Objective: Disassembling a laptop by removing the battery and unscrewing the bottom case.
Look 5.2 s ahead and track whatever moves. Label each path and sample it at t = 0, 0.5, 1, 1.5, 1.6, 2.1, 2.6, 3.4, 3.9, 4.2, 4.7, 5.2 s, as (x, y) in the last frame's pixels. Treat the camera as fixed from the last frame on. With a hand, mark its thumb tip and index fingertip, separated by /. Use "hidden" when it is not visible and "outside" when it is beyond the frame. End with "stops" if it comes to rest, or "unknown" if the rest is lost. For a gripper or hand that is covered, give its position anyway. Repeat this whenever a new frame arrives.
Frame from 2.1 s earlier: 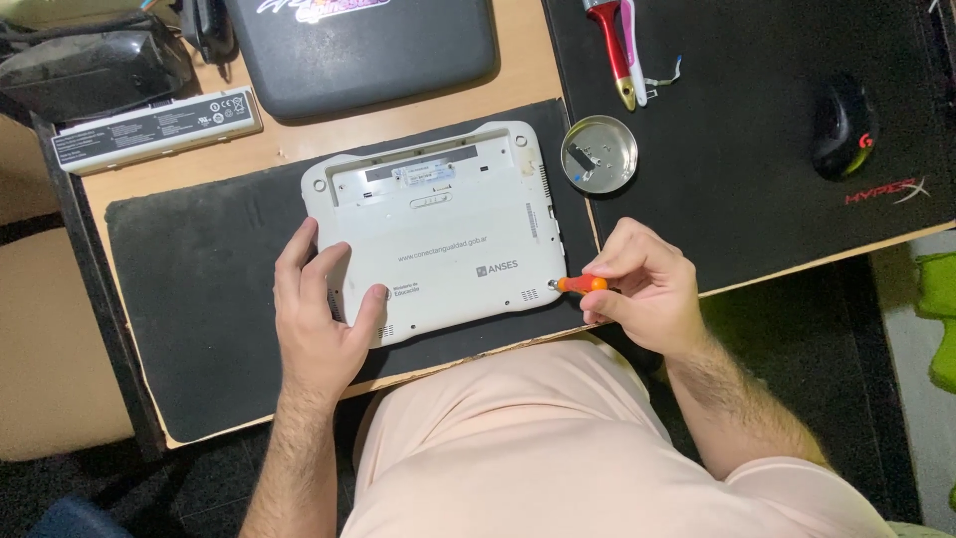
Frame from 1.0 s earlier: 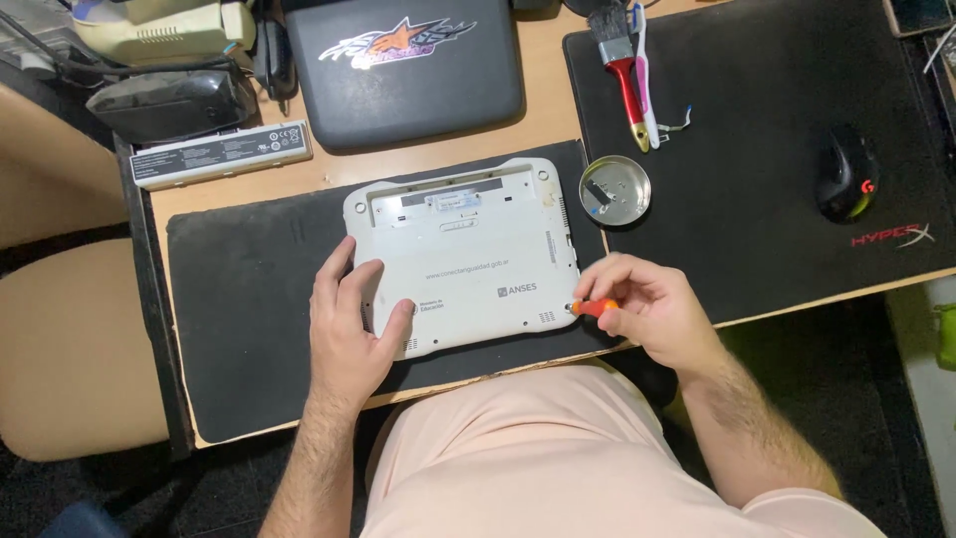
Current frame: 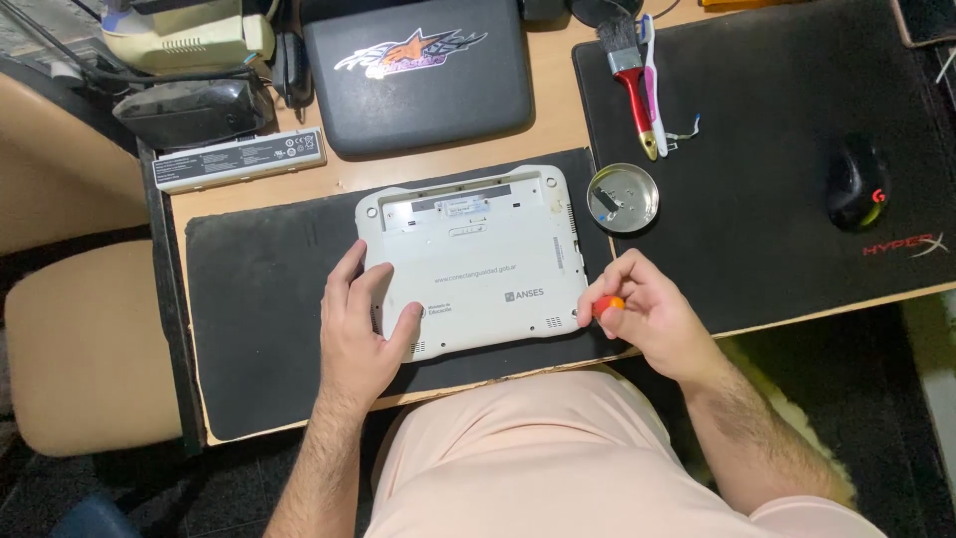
orange-handled screwdriver: (605, 306) (598, 305) (601, 309) (599, 303) (597, 301) (602, 312) (599, 305) (606, 303) (623, 294) (608, 302) stops
right hand: (599, 309)/(599, 295) (600, 305)/(583, 304) (606, 315)/(589, 289) (604, 308)/(585, 302) (612, 293)/(575, 286) (598, 316)/(598, 302) (613, 292)/(580, 302) (582, 325)/(593, 288) (625, 287)/(622, 280) (588, 303)/(591, 293) stops

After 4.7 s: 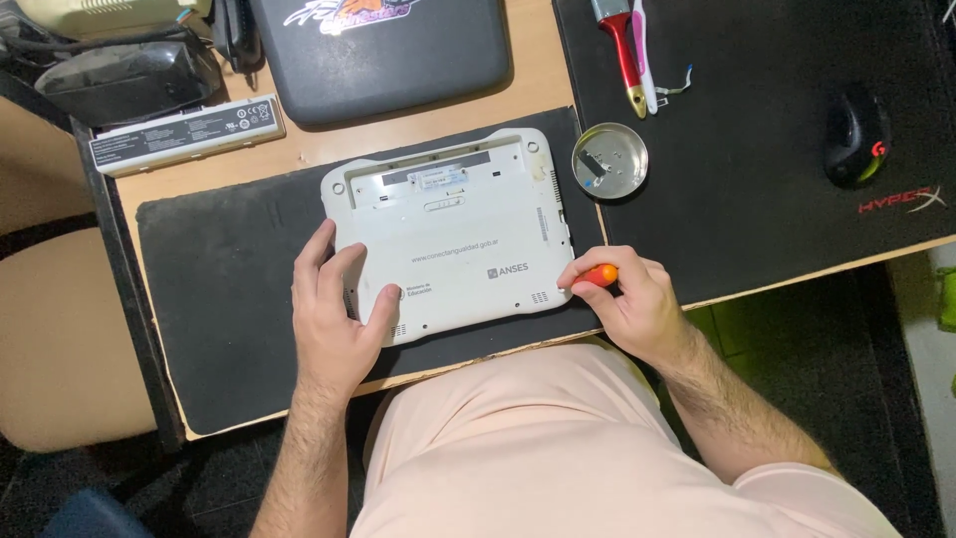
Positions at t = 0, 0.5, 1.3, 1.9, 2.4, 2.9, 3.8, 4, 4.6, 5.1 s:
orange-handled screwdriver: (593, 276) (595, 277) (582, 292) (585, 280) (588, 280) (596, 264) (687, 139) (690, 149) (556, 287) (532, 297)
right hand: (573, 278)/(575, 267) (574, 280)/(575, 267) (571, 315)/(588, 259) (608, 261)/(573, 280) (564, 308)/(580, 259) (595, 271)/(593, 244) (657, 134)/(669, 129) (661, 145)/(673, 147) (541, 297)/(575, 263) (517, 304)/(532, 286)

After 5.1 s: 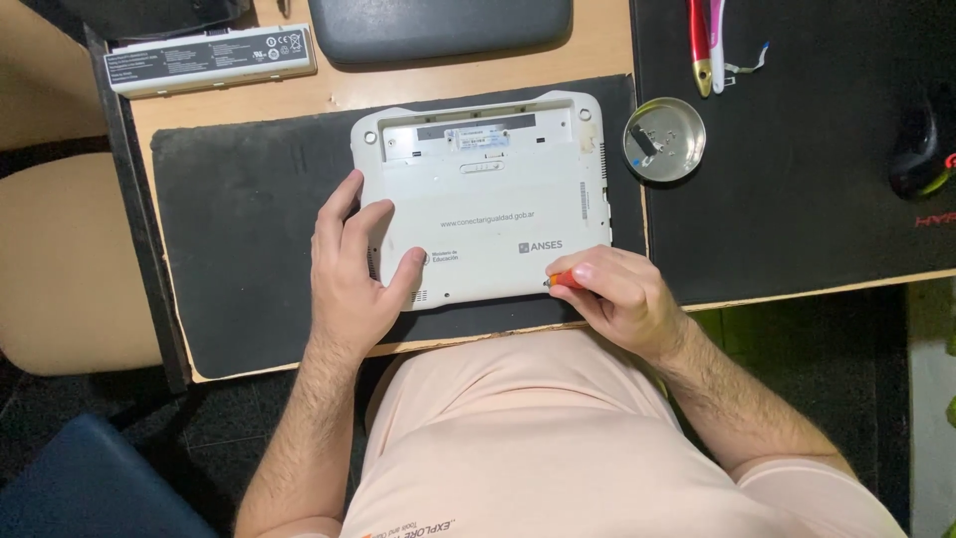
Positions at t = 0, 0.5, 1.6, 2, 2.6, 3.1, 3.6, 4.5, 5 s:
orange-handled screwdriver: (565, 278) (557, 287) (554, 292) (568, 300) (559, 296) (568, 299) (564, 287) (565, 291) (555, 281)
right hand: (545, 283)/(568, 267) (545, 292)/(556, 293) (569, 315)/(564, 311) (561, 320)/(571, 299) (568, 301)/(541, 277) (562, 314)/(570, 292) (569, 284)/(547, 296) (550, 313)/(560, 267) (556, 287)/(538, 281)

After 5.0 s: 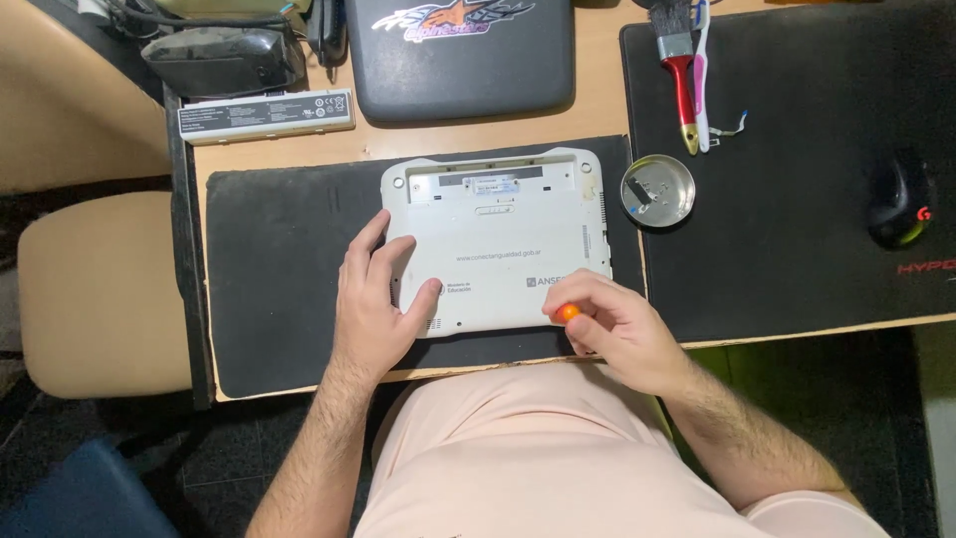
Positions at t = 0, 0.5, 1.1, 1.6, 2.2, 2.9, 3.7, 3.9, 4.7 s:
orange-handled screwdriver: (565, 312) (584, 304) (715, 200) (744, 174) (511, 306) (461, 329) stops
right hand: (566, 317)/(549, 312) (579, 313)/(573, 291) (674, 209)/(692, 188) (718, 171)/(728, 172) (502, 316)/(512, 280) (456, 335)/(459, 328) (459, 346)/(447, 346) (466, 342)/(450, 350) (463, 334)/(440, 334)

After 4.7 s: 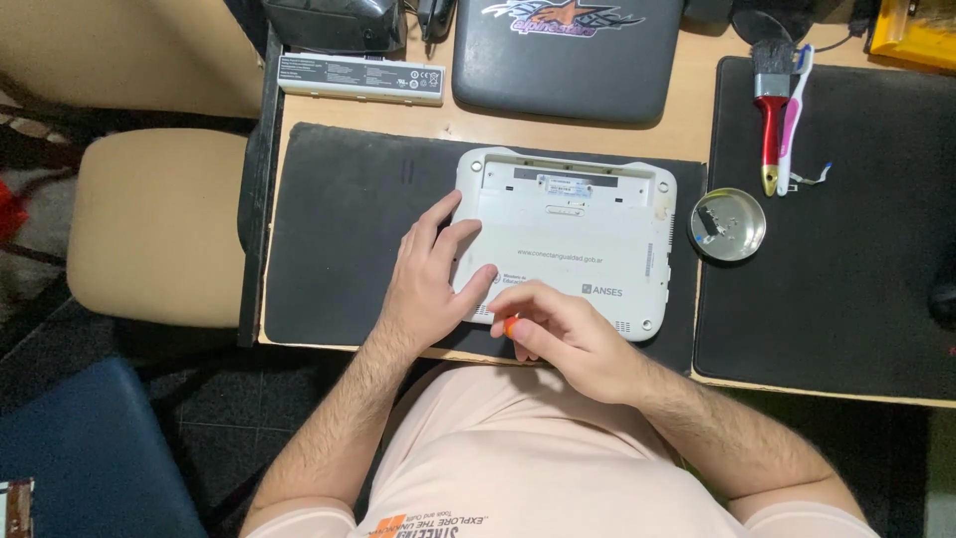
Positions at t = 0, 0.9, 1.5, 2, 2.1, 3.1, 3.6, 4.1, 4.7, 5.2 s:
orange-handled screwdriver: (511, 324) (514, 331) (505, 336) (519, 325) (518, 321) (511, 322) (535, 301) (636, 271) (827, 226) (707, 253)
right hand: (517, 324)/(492, 319) (497, 347)/(509, 326) (512, 317)/(488, 329) (500, 340)/(511, 318) (503, 332)/(508, 317) (496, 339)/(501, 316) (518, 310)/(516, 283) (660, 275)/(651, 249) (793, 207)/(810, 213) (667, 248)/(678, 244)

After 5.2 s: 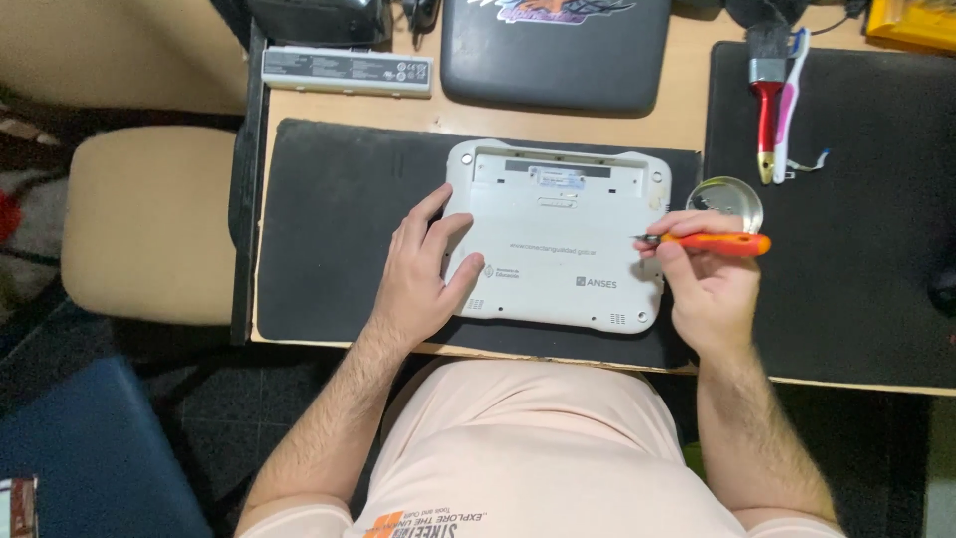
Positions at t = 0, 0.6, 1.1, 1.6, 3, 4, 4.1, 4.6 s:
orange-handled screwdriver: (702, 242) (457, 291) (450, 293) hidden (450, 294) (442, 287) (452, 292) (444, 285)
left hand: (480, 255)/(469, 221) (442, 236)/(467, 220) (442, 237)/(466, 221) (442, 237)/(465, 221) (447, 239)/(467, 222) stops
right hand: (662, 238)/(673, 233) (459, 294)/(454, 275) (453, 298)/(438, 279) (447, 303)/(441, 296) (431, 311)/(424, 283) (444, 279)/(422, 288) (433, 309)/(433, 276) (439, 285)/(430, 284)

